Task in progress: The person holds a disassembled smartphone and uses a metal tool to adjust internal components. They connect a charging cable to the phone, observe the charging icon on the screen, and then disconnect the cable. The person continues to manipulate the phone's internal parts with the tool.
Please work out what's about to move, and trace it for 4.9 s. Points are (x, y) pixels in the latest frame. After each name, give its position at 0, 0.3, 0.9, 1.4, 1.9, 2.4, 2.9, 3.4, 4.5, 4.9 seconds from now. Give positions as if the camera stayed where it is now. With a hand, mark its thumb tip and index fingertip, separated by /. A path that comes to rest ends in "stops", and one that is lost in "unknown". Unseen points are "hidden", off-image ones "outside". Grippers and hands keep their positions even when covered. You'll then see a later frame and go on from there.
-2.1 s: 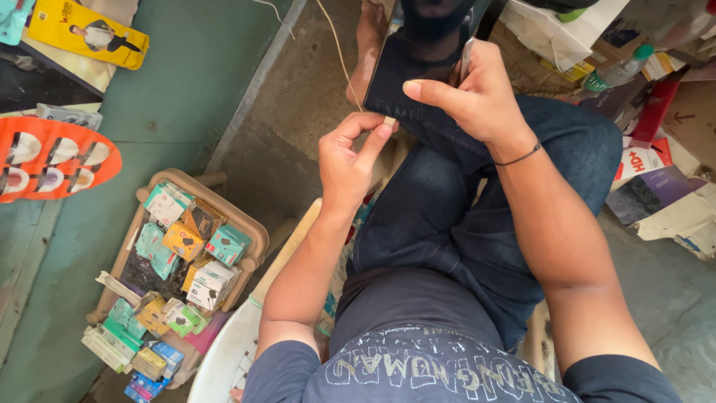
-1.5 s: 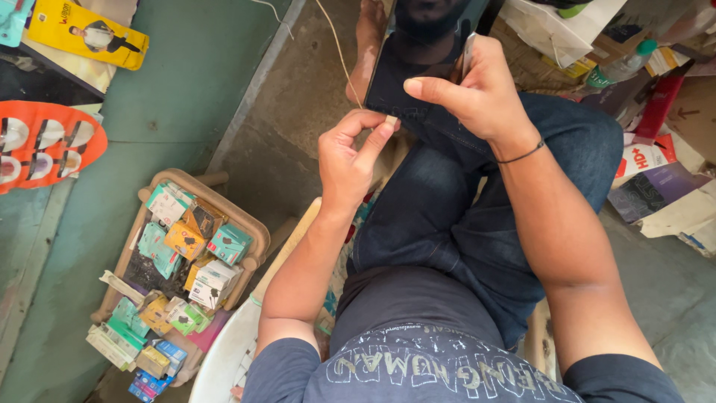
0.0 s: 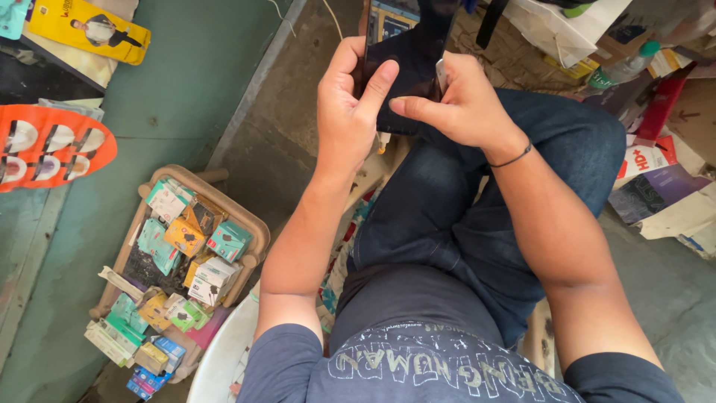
black smartphone: (407, 54) (407, 54) (386, 70) (382, 74) (373, 76) (367, 80) (365, 83) (366, 82) (372, 100) (371, 101)
thin metal tool: (441, 76) (442, 76) (419, 92) (417, 95) (406, 106) (402, 112) (403, 118) (404, 116) (401, 120) (399, 122)
white charging cable with yellow-taped plug: (383, 140) (384, 139) (387, 144) (389, 145) (399, 141) (360, 25) (369, 37) (383, 42) (374, 26) (369, 25)
left hand: (393, 64)/(389, 51) (392, 61)/(389, 51) (407, 53)/(384, 29) (401, 55)/(378, 28) (398, 76)/(363, 30) (398, 79)/(365, 56) (376, 78)/(351, 54) (372, 74)/(334, 38) (373, 106)/(384, 96) (369, 102)/(380, 96)
right hand: (397, 108)/(401, 81) (397, 107)/(407, 87) (389, 117)/(399, 98) (387, 119)/(399, 100) (388, 120)/(399, 105) (387, 122)/(398, 106) (385, 128)/(394, 114) (392, 120)/(381, 101) (386, 136)/(401, 124) (386, 136)/(394, 123)

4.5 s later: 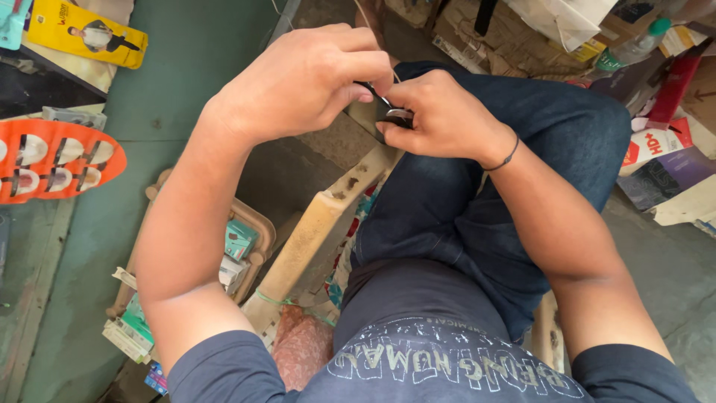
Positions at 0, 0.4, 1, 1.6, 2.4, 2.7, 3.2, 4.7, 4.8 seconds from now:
black smartphone: (367, 94) (366, 95) (365, 93) (360, 90) (370, 68) (376, 64) (380, 58) (389, 50) (389, 48)
thin metal tool: (398, 113) (396, 115) (396, 112) (406, 106) (432, 77) (437, 73) (438, 67) (448, 55) (448, 53)
white charging cable with yellow-taped plug: (365, 18) (361, 17) (359, 14) (410, 154) (407, 148) stops
left hand: (367, 100)/(377, 89) (364, 96)/(373, 89) (364, 93)/(370, 82) (369, 45)/(362, 39) (280, 51)/(291, 74) (281, 66)/(281, 75) (284, 63)/(292, 90) (293, 85)/(279, 64) (293, 85)/(280, 64)
right hand: (383, 130)/(398, 117) (383, 129)/(391, 116) (383, 126)/(391, 112) (382, 127)/(394, 116) (390, 106)/(382, 88) (395, 103)/(407, 96) (394, 99)/(395, 88) (400, 87)/(396, 71) (401, 86)/(396, 71)

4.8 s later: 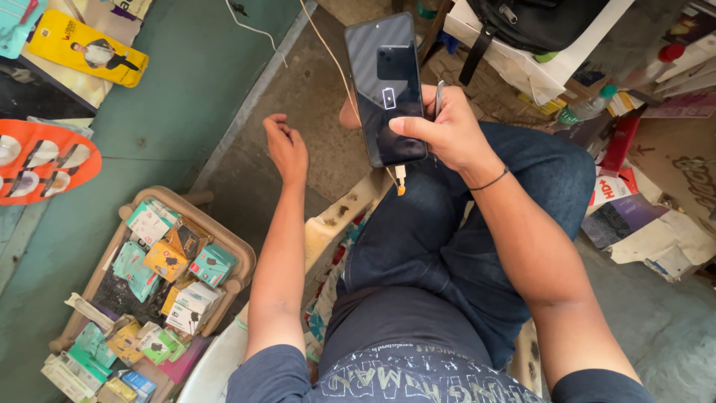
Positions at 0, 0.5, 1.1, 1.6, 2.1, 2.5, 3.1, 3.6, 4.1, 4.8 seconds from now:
thin metal tool: (439, 98) (440, 97) (441, 95) (442, 99) (442, 100) (437, 102) (442, 103) (442, 102) (441, 105) (420, 119)
white charging cable with yellow-taped plug: (401, 176) (400, 175) (399, 171) (397, 170) stops
left hand: (289, 115)/(278, 95) (304, 113)/(301, 106) (338, 113)/(334, 117) (397, 174)/(401, 166) (395, 170)/(398, 162) (396, 167)/(398, 159) (395, 166)/(398, 158) (395, 165)/(396, 157) (393, 166)/(397, 159) (337, 125)/(306, 100)
right hand: (396, 123)/(391, 110) (396, 123)/(393, 111) (396, 119)/(394, 108) (396, 123)/(394, 108) (397, 123)/(393, 107) (396, 121)/(393, 106) (397, 122)/(394, 105) (397, 122)/(394, 105) (395, 125)/(393, 108) (384, 134)/(381, 115)

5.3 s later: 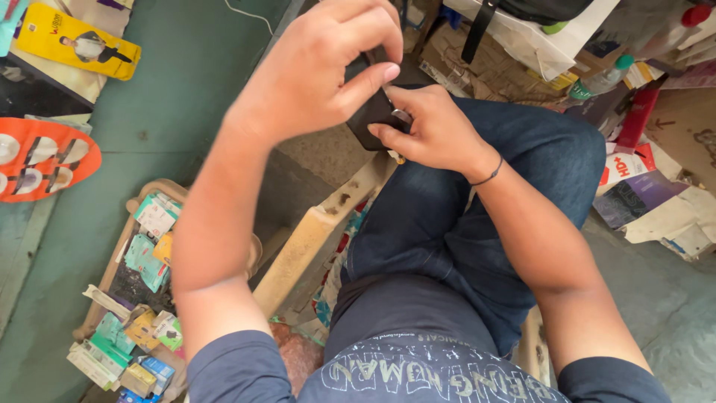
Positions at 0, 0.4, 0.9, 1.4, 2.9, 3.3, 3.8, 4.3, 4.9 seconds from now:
black smartphone: (371, 95) (369, 104) (368, 106) (374, 75) (404, 54) (403, 54) (404, 52) (388, 62) (383, 101)
thin metal tool: (401, 115) (397, 120) (396, 121) (423, 95) (454, 75) (452, 75) (454, 74) (432, 87) (398, 115)
white charging cable with yellow-taped plug: (397, 158) (398, 158) (397, 159) (395, 154) (393, 144) (393, 144) (396, 142) (394, 138) hidden
left hand: (384, 70)/(380, 54) (372, 83)/(375, 84) (361, 88)/(374, 87) outside/(337, 11) (397, 137)/(400, 128) (396, 136)/(400, 124) (399, 138)/(402, 125) (362, 93)/(332, 59) (369, 92)/(386, 78)
right hand: (375, 130)/(392, 122) (375, 133)/(384, 121) (373, 134)/(385, 119) (383, 117)/(378, 99) (402, 89)/(403, 75) (400, 91)/(400, 73) (401, 90)/(403, 75) (389, 100)/(392, 82) (375, 117)/(394, 109)

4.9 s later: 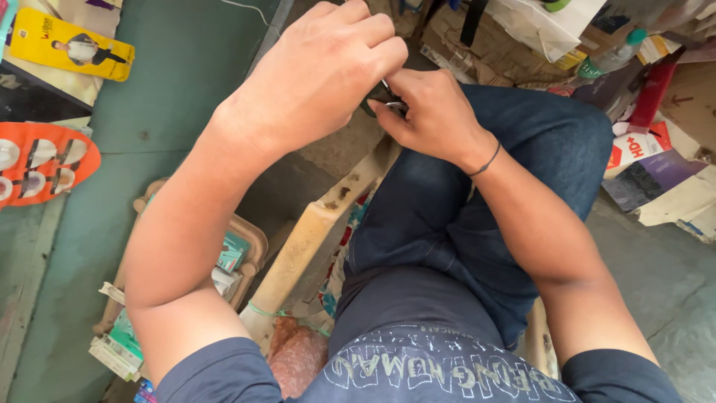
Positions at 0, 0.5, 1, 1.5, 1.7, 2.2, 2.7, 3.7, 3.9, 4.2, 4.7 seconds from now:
black smartphone: (378, 92) (381, 92) (380, 93) (364, 91) (353, 81) (340, 91) (340, 91) (338, 121) (338, 125) stops
thin metal tool: (395, 105) (392, 107) (391, 105) (395, 108) (400, 108) (398, 113) (400, 116) (397, 153) (395, 158) stops
white charging cable with yellow-taped plug: hidden hidden hidden hidden hidden (391, 157) (392, 157) (348, 18) (342, 23) stops
left hand: (362, 83)/(379, 68) (367, 89)/(376, 70) (368, 84)/(379, 64) (378, 75)/(373, 58) (352, 41)/(366, 48) (248, 41)/(365, 46) (248, 40)/(370, 46) (231, 94)/(378, 83) (229, 102)/(379, 88) stops
right hand: (372, 108)/(391, 99) (374, 109)/(381, 96) (375, 107)/(386, 96) (372, 112)/(378, 97) (372, 120)/(372, 100) (367, 132)/(407, 127) (368, 135)/(413, 127) (368, 153)/(372, 129) (368, 156)/(365, 128) (369, 159)/(367, 136) (368, 159)/(370, 136)

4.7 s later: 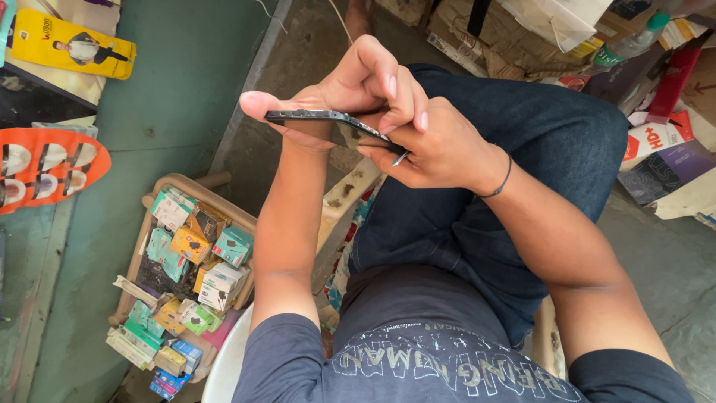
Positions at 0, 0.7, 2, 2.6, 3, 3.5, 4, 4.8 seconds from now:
black smartphone: (338, 128) (337, 125) (362, 73) (460, 3) outside outside outside outside
thin metal tool: (399, 158) (399, 156) (426, 88) (520, 4) outside outside (613, 5) (608, 1)
white charging cable with yellow-taped plug: (340, 18) (340, 18) (395, 158) (438, 89) (473, 44) (481, 56) (517, 53) (511, 52)
left hand: (227, 109)/(380, 91) (230, 107)/(379, 95) (285, 3)/(388, 23) (349, 67)/(389, 74) (454, 39)/(457, 24) (508, 25)/(503, 39) (545, 21)/(543, 32) (544, 16)/(539, 28)
right hand: (371, 158)/(373, 134) (368, 156)/(369, 129) (381, 119)/(420, 113) (457, 17)/(460, 2) outside outside outside outside

